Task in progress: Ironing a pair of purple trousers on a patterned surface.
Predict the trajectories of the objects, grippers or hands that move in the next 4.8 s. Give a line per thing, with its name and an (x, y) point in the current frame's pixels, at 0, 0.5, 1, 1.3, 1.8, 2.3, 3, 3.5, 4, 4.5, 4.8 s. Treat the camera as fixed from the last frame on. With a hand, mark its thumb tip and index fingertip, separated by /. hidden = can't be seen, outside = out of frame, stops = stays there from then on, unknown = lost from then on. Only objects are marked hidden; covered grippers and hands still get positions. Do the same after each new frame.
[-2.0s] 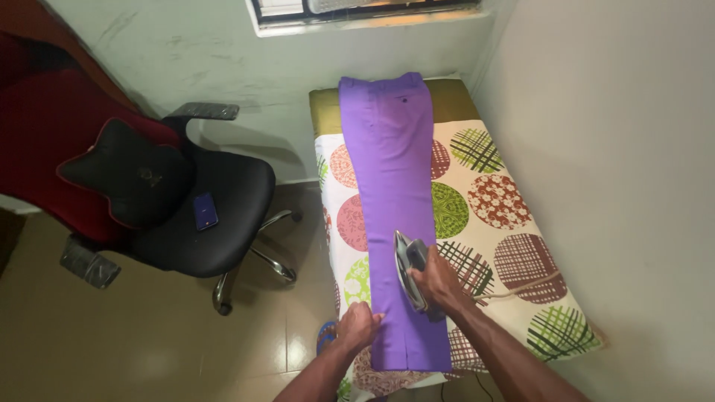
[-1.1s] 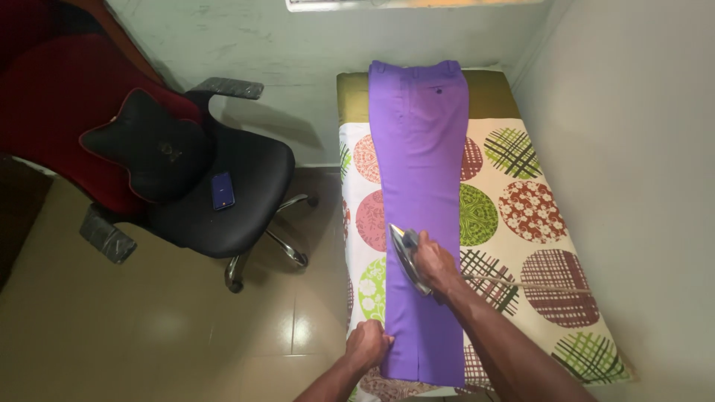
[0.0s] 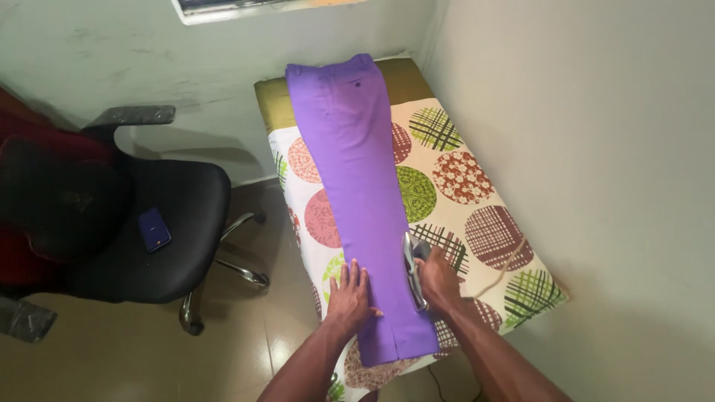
silver and grey clothes iron: (417, 270) (395, 288) (405, 321) (408, 321) (372, 310) (388, 326) (387, 248) (397, 265) (391, 245) (386, 209) (384, 222)
left hand: (379, 312)/(362, 266) (379, 341)/(358, 289) (379, 344)/(355, 297) (381, 347)/(352, 301) (361, 344)/(347, 307) (348, 322)/(345, 294) (377, 327)/(381, 294) (383, 322)/(380, 294) (365, 266)/(362, 251) (357, 239)/(357, 228) (345, 222)/(348, 196)
right hand: (416, 258)/(433, 254) (401, 277)/(415, 262) (422, 296)/(408, 304) (415, 315)/(414, 307) (376, 300)/(387, 296) (398, 313)/(401, 309) (388, 239)/(399, 237) (403, 253)/(404, 251) (392, 235)/(406, 232) (385, 199)/(399, 199) (389, 214)/(406, 211)

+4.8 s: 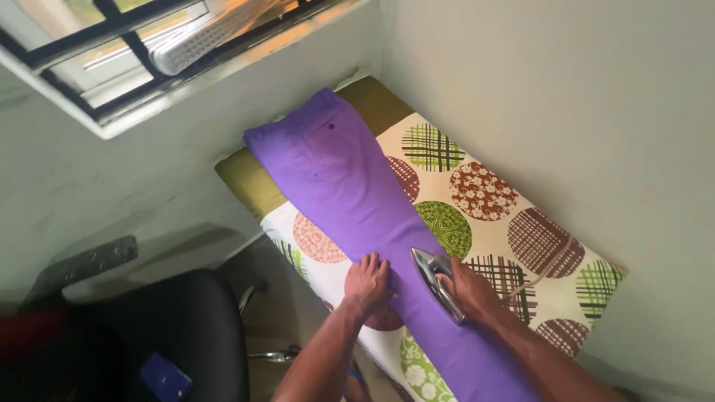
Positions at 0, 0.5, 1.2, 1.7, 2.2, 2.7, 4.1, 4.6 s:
silver and grey clothes iron: (438, 284) (448, 265) (414, 259) (390, 264) (382, 257) (367, 246) (370, 236) (381, 228)
left hand: (394, 296)/(386, 265) (397, 297)/(382, 260) (382, 304)/(377, 265) (349, 251)/(336, 246) (331, 228)/(321, 231) (326, 222)/(322, 228) (358, 253)/(344, 226) (358, 256)/(341, 226)
right hand: (442, 274)/(454, 262) (452, 255)/(468, 255) (413, 250)/(429, 240) (390, 256)/(404, 249) (385, 255)/(391, 241) (370, 242)/(382, 236) (368, 226)/(386, 224) (379, 217)/(395, 215)

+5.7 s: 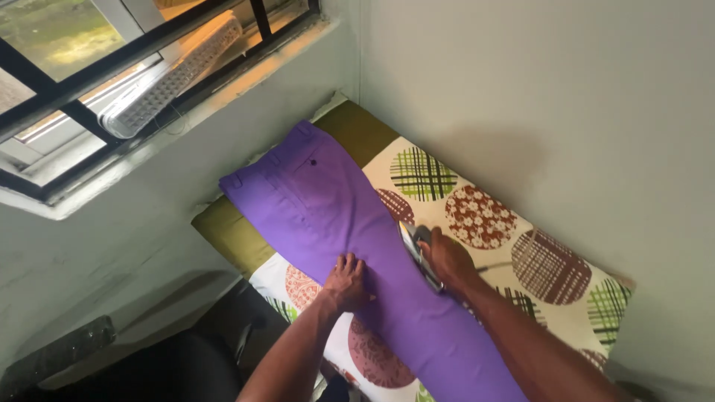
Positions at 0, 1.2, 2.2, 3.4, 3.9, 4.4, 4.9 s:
silver and grey clothes iron: (422, 256) (453, 291) (364, 278) (327, 270) (319, 268) (328, 261) (354, 255)
left hand: (373, 300)/(358, 259) (393, 341)/(383, 295) (331, 291)/(323, 279) (287, 250)/(286, 258) (288, 251)/(285, 258) (290, 252)/(287, 260) (330, 259)/(323, 234)
right hand: (419, 244)/(435, 240) (455, 280)/(470, 272) (361, 270)/(375, 260) (318, 250)/(334, 258) (316, 238)/(319, 252) (320, 243)/(332, 252) (348, 248)/(366, 245)

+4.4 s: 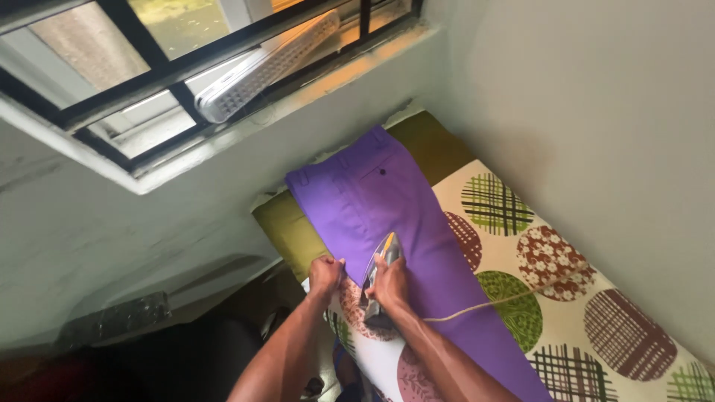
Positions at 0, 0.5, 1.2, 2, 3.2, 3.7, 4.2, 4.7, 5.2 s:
silver and grey clothes iron: (382, 279) (415, 281) (430, 273) (455, 260) (430, 250) (431, 235) (435, 219) (435, 209) (435, 219)
left hand: (343, 260)/(339, 267) (387, 279)/(382, 251) (389, 273)/(389, 239) (406, 281)/(396, 231) (394, 274)/(389, 233) (398, 272)/(389, 229) stops
right hand: (378, 259)/(386, 269) (411, 274)/(428, 272) (429, 266)/(444, 264) (451, 249)/(468, 244) (428, 239)/(443, 235) (431, 224)/(446, 221) (434, 206)/(450, 211) (433, 198)/(449, 202) (432, 202)/(450, 208)

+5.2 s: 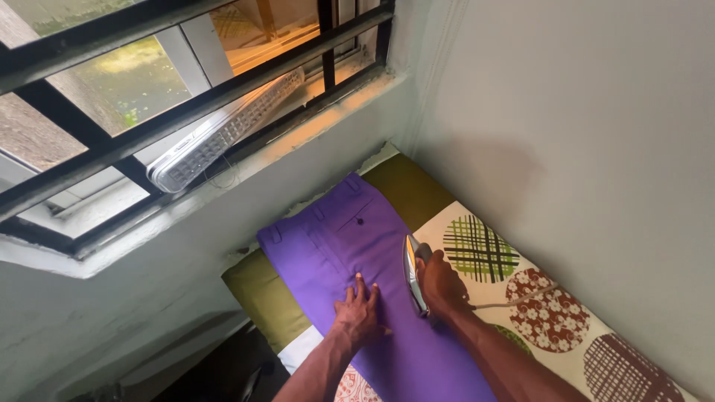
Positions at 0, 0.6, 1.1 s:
silver and grey clothes iron: (419, 275) (420, 295) (411, 312)
left hand: (386, 334)/(374, 283) (386, 333)/(372, 281) (367, 327)/(363, 286)
right hand: (414, 258)/(434, 262) (418, 280)/(434, 270) (409, 298)/(425, 294)

